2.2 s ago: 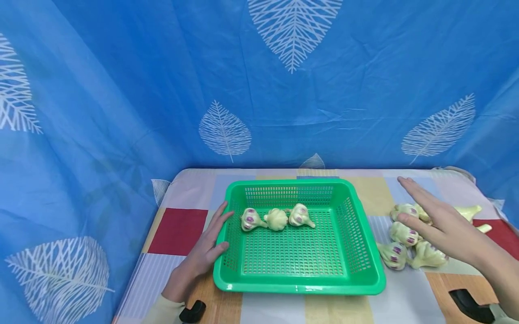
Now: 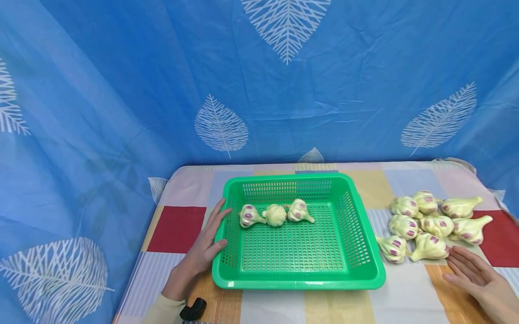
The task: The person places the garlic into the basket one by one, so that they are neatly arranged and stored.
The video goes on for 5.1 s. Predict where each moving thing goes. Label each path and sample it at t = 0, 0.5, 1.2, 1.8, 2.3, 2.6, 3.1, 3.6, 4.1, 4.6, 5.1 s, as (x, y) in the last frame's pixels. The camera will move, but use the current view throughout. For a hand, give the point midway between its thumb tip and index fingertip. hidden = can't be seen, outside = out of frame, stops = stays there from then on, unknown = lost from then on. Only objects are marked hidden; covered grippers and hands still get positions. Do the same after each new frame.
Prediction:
white garlic bulb with purple streaks: (430, 247) (430, 247) (427, 244) (432, 243) (450, 216) (443, 208) (411, 204) (373, 199) (341, 193) (323, 199) (317, 208)
right hand: (454, 254) (439, 240) (433, 237) (439, 235) (455, 208) (448, 200) (415, 199) (380, 195) (342, 189) (322, 196) (314, 206)

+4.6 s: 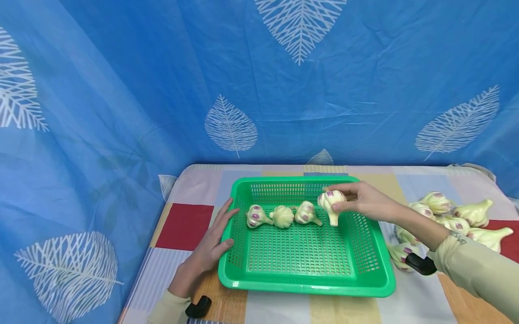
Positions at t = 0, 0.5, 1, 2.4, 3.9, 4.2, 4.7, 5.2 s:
white garlic bulb with purple streaks: (332, 202) (326, 211) stops
right hand: (331, 199) (322, 209) (321, 214) (328, 212) (431, 236) (439, 247) (436, 261) (432, 263)

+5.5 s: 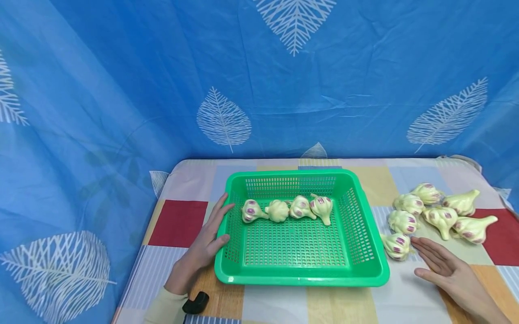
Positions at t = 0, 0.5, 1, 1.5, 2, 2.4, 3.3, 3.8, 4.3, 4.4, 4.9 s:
white garlic bulb with purple streaks: (397, 246) (397, 246) (396, 244) (398, 242) (414, 206) (399, 197) (322, 199) (275, 216) (261, 231) stops
right hand: (418, 250) (403, 241) (395, 240) (400, 238) (411, 206) (397, 197) (321, 202) (273, 221) (258, 240) (257, 240) (254, 238)

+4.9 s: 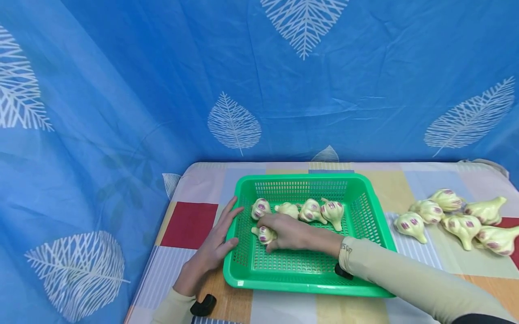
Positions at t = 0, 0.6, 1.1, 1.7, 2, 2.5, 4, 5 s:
right hand: (262, 241) (261, 240) (262, 237) (285, 220) (304, 218) (341, 215) (436, 256) (427, 235)

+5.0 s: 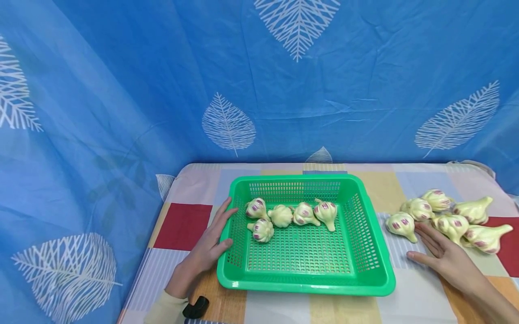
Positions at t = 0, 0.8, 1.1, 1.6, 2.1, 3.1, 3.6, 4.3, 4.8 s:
white garlic bulb with purple streaks: (401, 225) (401, 224) (401, 224) (408, 213) (414, 196) (349, 211) (313, 220) (287, 236) (283, 242)
right hand: (418, 234) (402, 219) (403, 220) (412, 211) (417, 194) (351, 209) (314, 219) (285, 238) (281, 246)

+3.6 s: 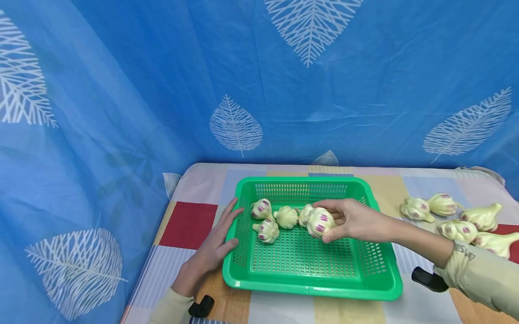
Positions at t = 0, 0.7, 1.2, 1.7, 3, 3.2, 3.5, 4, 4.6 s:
white garlic bulb with purple streaks: (321, 222) (293, 238) (288, 244) (285, 238) stops
right hand: (320, 222) (291, 240) (286, 247) (284, 243) (284, 231) (282, 227) (284, 220) (317, 206) (372, 208)

